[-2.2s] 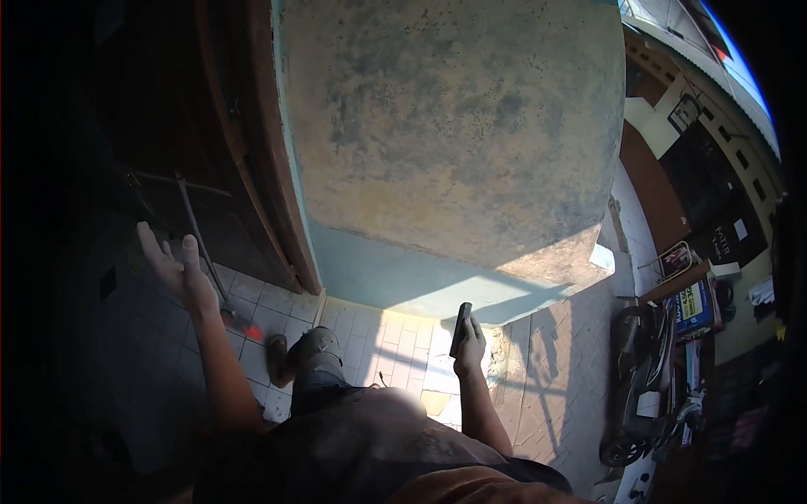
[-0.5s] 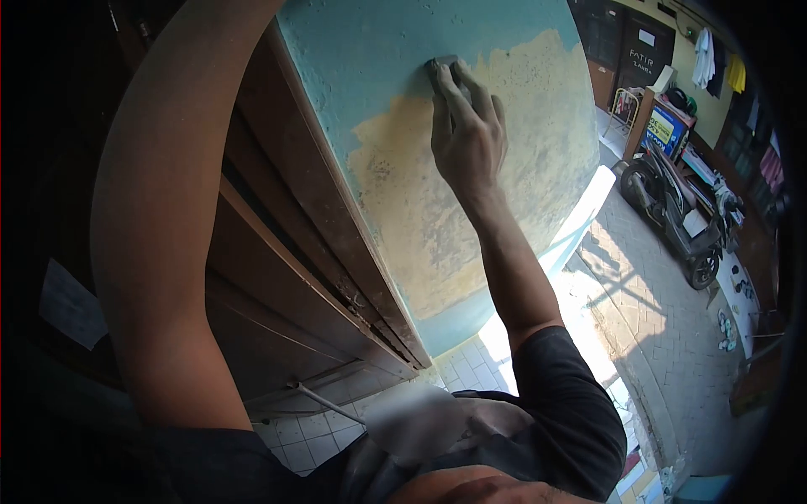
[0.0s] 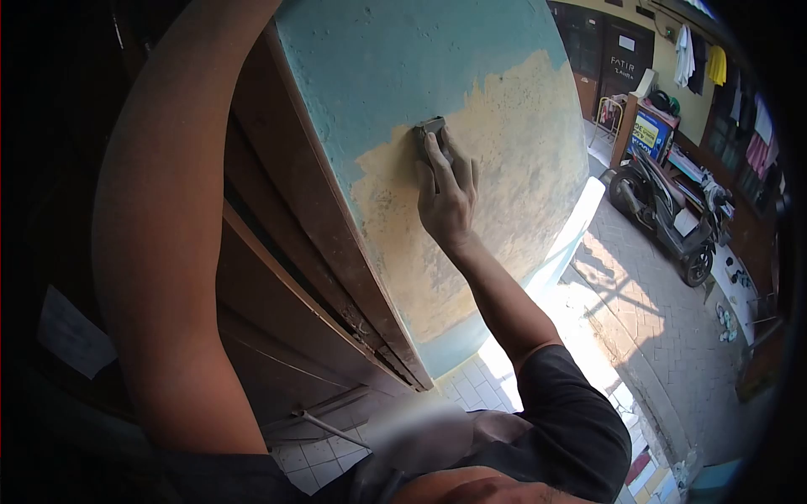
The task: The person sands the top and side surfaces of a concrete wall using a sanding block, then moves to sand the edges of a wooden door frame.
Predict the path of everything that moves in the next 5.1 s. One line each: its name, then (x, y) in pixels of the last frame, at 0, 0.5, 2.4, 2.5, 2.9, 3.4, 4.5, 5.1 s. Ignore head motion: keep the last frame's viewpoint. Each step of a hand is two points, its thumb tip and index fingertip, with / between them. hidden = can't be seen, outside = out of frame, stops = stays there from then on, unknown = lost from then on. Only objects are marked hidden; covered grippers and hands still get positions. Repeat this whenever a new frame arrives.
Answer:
dark sanding block: hidden (436, 119) hidden (362, 183) (397, 115) (433, 98) (529, 43) (477, 47)

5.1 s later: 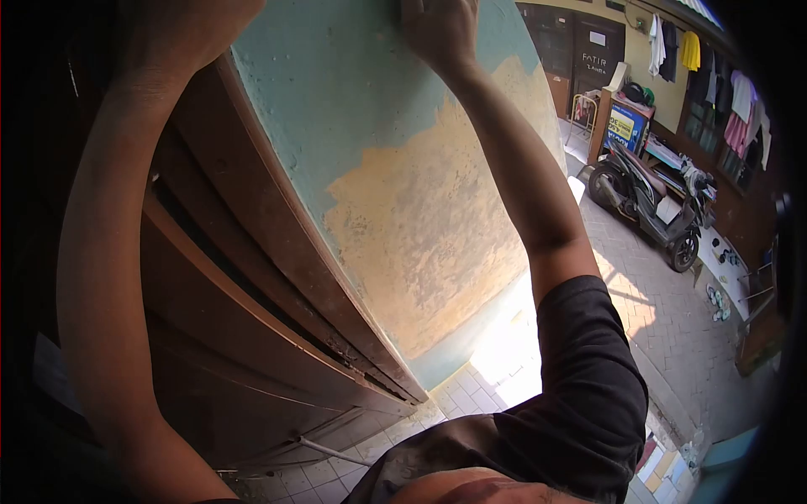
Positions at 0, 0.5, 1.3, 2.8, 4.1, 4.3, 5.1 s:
dark sanding block: (445, 59) (377, 80) (351, 148) hidden hidden (344, 200) (309, 176)
right hand: outside (386, 85)/(379, 60) (381, 120)/(379, 95) (382, 52)/(384, 26) (310, 77)/(304, 57) (339, 202)/(323, 184) (324, 219)/(304, 198)

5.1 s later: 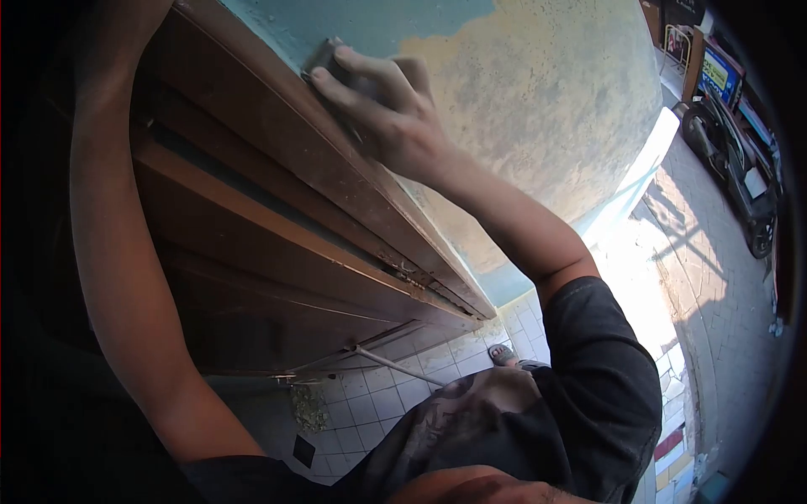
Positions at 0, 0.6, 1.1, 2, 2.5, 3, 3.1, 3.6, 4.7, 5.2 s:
dark sanding block: (340, 76) (435, 203) (442, 219) (462, 249) (633, 396) (655, 350) (663, 340) (692, 315) (663, 105) (665, 106)
right hand: (366, 121)/(335, 100) (428, 208)/(412, 198) (440, 231)/(427, 221) (461, 259)/(469, 243) (626, 396)/(635, 399) (660, 347)/(664, 352) (669, 337)/(672, 341) (698, 309)/(700, 315) (661, 100)/(657, 96) (665, 101)/(658, 99)

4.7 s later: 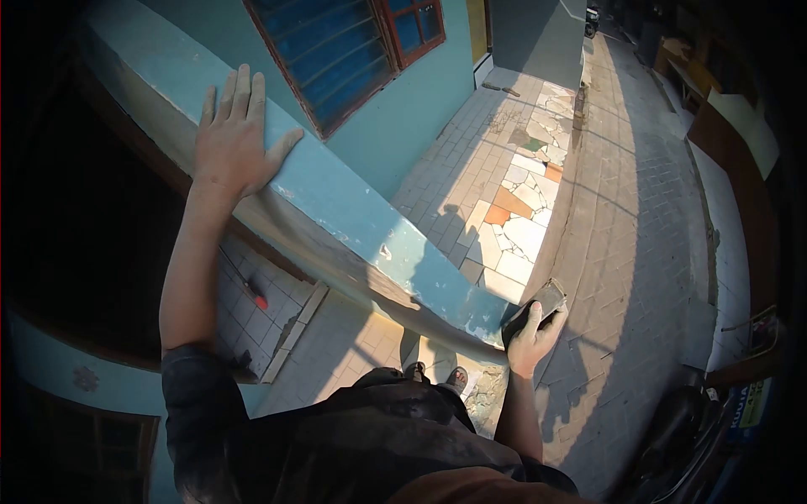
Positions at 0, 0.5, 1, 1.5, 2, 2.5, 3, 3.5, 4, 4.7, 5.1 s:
dark sanding block: (533, 312) (534, 318) (538, 318) (548, 322) (417, 218) (435, 274) (541, 316) (490, 309) (527, 321) (480, 311) (478, 327)
left hand: (290, 127)/(253, 75) (383, 213)/(374, 151) (297, 122)/(274, 70) (413, 331)/(437, 291) (222, 139)/(205, 108) (236, 148)/(209, 107) (258, 139)/(257, 110) (257, 134)/(257, 111) (254, 127)/(257, 110) (252, 139)/(253, 115) (253, 153)/(245, 129)
right hand: (538, 303)/(549, 292) (540, 311)/(548, 300) (540, 312)/(548, 303) (552, 314)/(571, 304) (409, 226)/(428, 203) (423, 260)/(441, 239) (521, 312)/(539, 295) (495, 319)/(507, 295) (513, 324)/(529, 303) (476, 321)/(486, 296) (472, 326)/(488, 304)

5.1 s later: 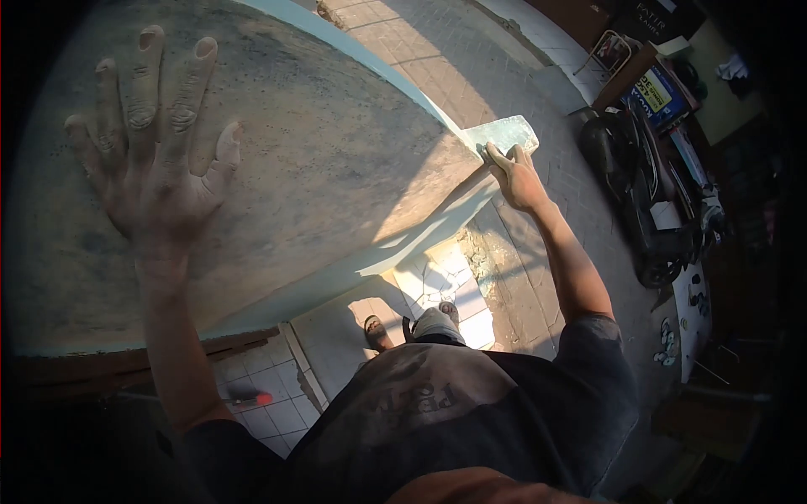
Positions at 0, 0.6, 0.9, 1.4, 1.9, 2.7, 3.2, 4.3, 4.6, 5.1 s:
dark sanding block: (493, 156) (503, 119) (511, 119) (502, 128) (488, 131) (513, 121) (485, 143) (530, 143) (531, 139) (494, 146)
left hand: (230, 102)/(231, 43) (225, 168)/(173, 121) (228, 190)/(169, 158) (205, 217)/(144, 201) (199, 220)/(141, 208) (202, 227)/(147, 223) (207, 228)/(151, 222) (215, 231)/(159, 225) stops
right hand: (490, 159)/(482, 138) (498, 128)/(493, 111) (503, 123)/(499, 108) (503, 126)/(499, 110) (495, 132)/(490, 116) (504, 123)/(501, 109) (490, 143)/(485, 127) (522, 146)/(532, 134) (519, 144)/(523, 130) (502, 148)/(505, 130)

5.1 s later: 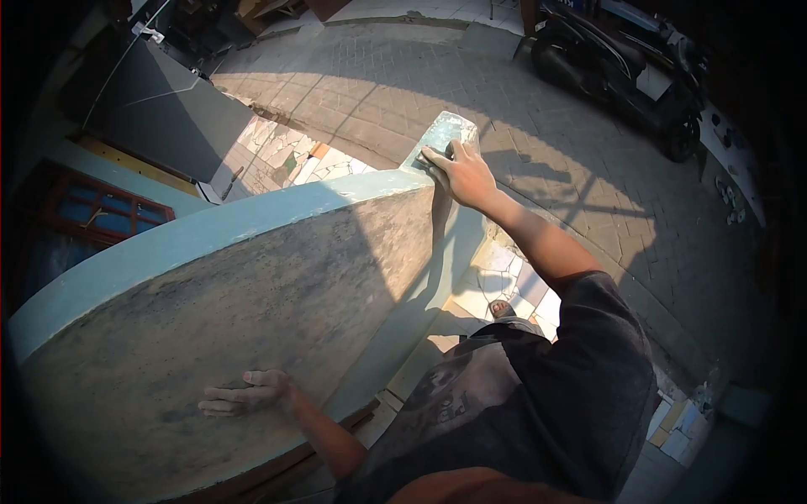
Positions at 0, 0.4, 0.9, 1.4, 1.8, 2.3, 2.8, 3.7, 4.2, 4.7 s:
dark sanding block: (432, 161) (455, 121) (428, 143) (442, 109) (434, 123) (457, 129) (453, 157) (431, 167) (418, 185) (410, 187)
left hand: (243, 376)/(205, 389) (243, 377)/(204, 390) (242, 377)/(204, 388) (242, 377)/(205, 391) (242, 377)/(205, 391) (241, 378)/(206, 391) (242, 377)/(205, 391) (245, 371)/(204, 390) (230, 357)/(184, 361) (224, 350)/(182, 354)
right hand: (440, 158)/(431, 140) (451, 127)/(446, 113) (433, 135)/(426, 120) (434, 119)/(430, 107) (435, 130)/(428, 115) (458, 136)/(458, 117) (444, 170)/(459, 149) (412, 186)/(423, 161) (405, 199)/(421, 174) (412, 203)/(424, 178)

